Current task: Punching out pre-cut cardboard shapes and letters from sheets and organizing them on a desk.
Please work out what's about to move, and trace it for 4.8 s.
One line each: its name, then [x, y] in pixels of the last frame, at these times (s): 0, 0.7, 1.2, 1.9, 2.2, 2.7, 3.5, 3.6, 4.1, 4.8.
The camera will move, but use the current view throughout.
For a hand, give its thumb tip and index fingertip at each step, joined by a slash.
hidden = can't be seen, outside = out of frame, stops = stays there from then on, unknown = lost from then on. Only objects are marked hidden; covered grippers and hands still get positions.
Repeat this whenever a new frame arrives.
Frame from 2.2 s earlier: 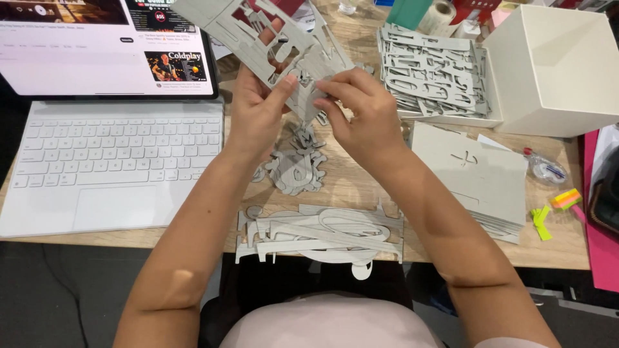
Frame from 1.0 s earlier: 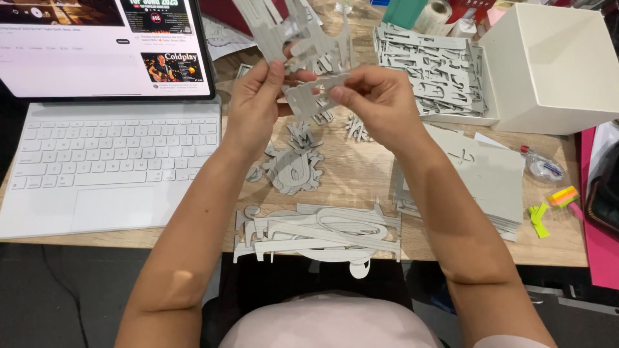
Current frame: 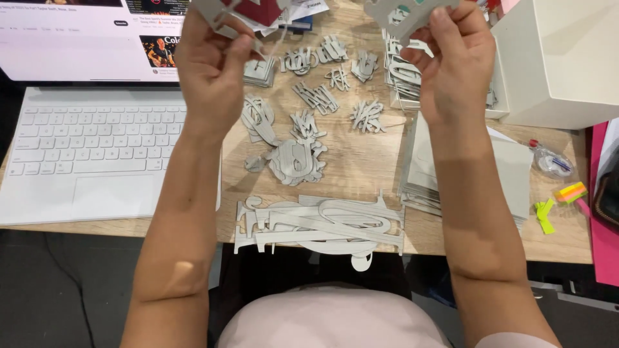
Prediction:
grey cardboard sheet with many cut-out holes: [237, 15] [212, 23] [231, 97] [291, 70] [338, 66] [346, 105] [343, 127] [342, 127] [345, 115] [309, 75]
notched cardboard cutout with two windows: [408, 15] [369, 49] [299, 170] stops
small narrow cardboard cutout: hidden hidden hidden hidden hidden [306, 78] [321, 98] [321, 99] [332, 86] [353, 67]
square cardboard window-frame cutout: hidden hidden hidden hidden hidden [322, 35] [335, 56] [335, 56] [342, 39] [276, 4]
left hand: [248, 35]/[234, 3] [207, 19]/[200, 3] [235, 35]/[241, 21] [285, 72]/[299, 70] [301, 87]/[318, 75] [319, 93]/[330, 51] [339, 120]/[334, 56] [334, 121]/[337, 57] [324, 86]/[332, 81] [251, 31]/[277, 23]
right hand: [436, 13]/[439, 19] [386, 56]/[393, 33] [330, 127]/[322, 95] [309, 143]/[356, 9] [350, 58]/[364, 22] [380, 57]/[383, 29] [345, 84]/[351, 66] [347, 82]/[352, 67] [328, 107]/[335, 71] [399, 57]/[408, 53]

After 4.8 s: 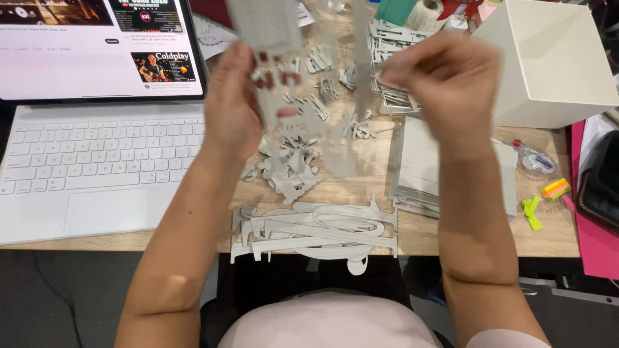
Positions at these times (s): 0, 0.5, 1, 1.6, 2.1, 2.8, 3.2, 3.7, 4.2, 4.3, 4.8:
grey cardboard sheet with many cut-out holes: [300, 87] [238, 84] [247, 74] [248, 84] [272, 93] [353, 117] [368, 158] [392, 179] [392, 182] stops
small narrow cardboard cutout: [343, 77] [353, 67] [351, 75] stops
square cardboard window-frame cutout: [266, 21] [179, 2] outside outside [252, 5] [344, 28] [360, 83] [376, 130] [368, 134] [363, 133] [366, 129]
left hand: [242, 47]/[268, 38] [162, 23]/[180, 13] [196, 28]/[205, 12] [213, 34]/[226, 21] [244, 47]/[255, 36] [333, 47]/[344, 46] [354, 93]/[364, 99] [371, 136]/[375, 143] [361, 135]/[368, 131] [358, 133]/[363, 130] [364, 133]/[368, 133]
right hand: [385, 68]/[393, 65] [364, 50]/[356, 58] outside [224, 21]/[222, 13] [256, 32]/[255, 24] [354, 40]/[351, 28] [366, 103]/[369, 109] [431, 84]/[425, 82] [386, 121]/[382, 116] [373, 129]/[370, 123] [379, 129]/[376, 122]

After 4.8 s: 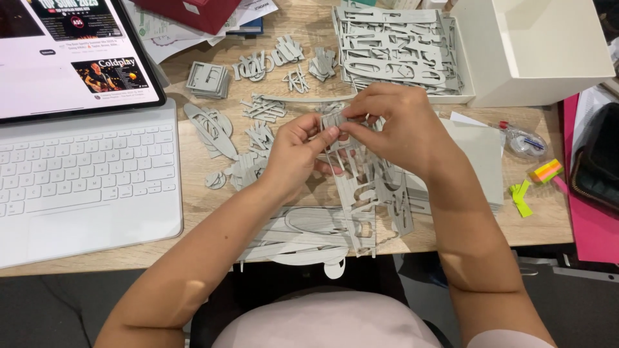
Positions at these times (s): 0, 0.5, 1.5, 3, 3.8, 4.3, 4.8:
grey cardboard sheet with many cut-out holes: [366, 182] [370, 186] [362, 177] [363, 180] [320, 183] [330, 173] [455, 96]
square cardboard window-frame cutout: [337, 124] [336, 120] [330, 119] [373, 127] [208, 75] stops
left hand: [334, 128]/[339, 128] [330, 117]/[342, 124] [339, 128]/[328, 121] [317, 110]/[332, 129] [352, 144]/[334, 120] [330, 130]/[307, 122] [355, 39]/[336, 12]
right hand: [347, 124]/[342, 117] [343, 120]/[344, 117] [344, 138]/[349, 129] [369, 130]/[360, 98] [206, 42]/[175, 39] [413, 23]/[393, 16] [434, 110]/[413, 46]

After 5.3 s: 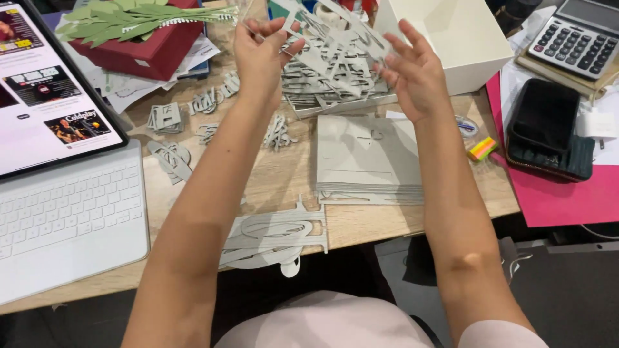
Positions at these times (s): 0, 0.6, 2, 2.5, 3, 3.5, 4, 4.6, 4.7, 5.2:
grey cardboard sheet with many cut-out holes: [334, 43] [325, 63] stops
grey cardboard sheet with f-shaped hole: [372, 150] [372, 150] [369, 151] [386, 101] [281, 115] [222, 91] [302, 158] [304, 184] [300, 182] [295, 191]
left hand: [281, 34]/[262, 35] [314, 107]/[307, 95] [337, 183]/[339, 144] [332, 119]/[309, 81] [275, 124]/[283, 99] [216, 101]/[235, 82] [188, 99]/[269, 98] [295, 145]/[292, 128] [293, 143]/[293, 125] [282, 129]/[289, 132]
right hand: [386, 57]/[401, 25] [390, 58]/[399, 26] [403, 194]/[387, 139] [455, 96]/[438, 85] [336, 111]/[327, 93] [300, 125]/[291, 92] [333, 86]/[329, 84] [293, 135]/[288, 121] [291, 133]/[286, 118] [286, 138]/[282, 131]

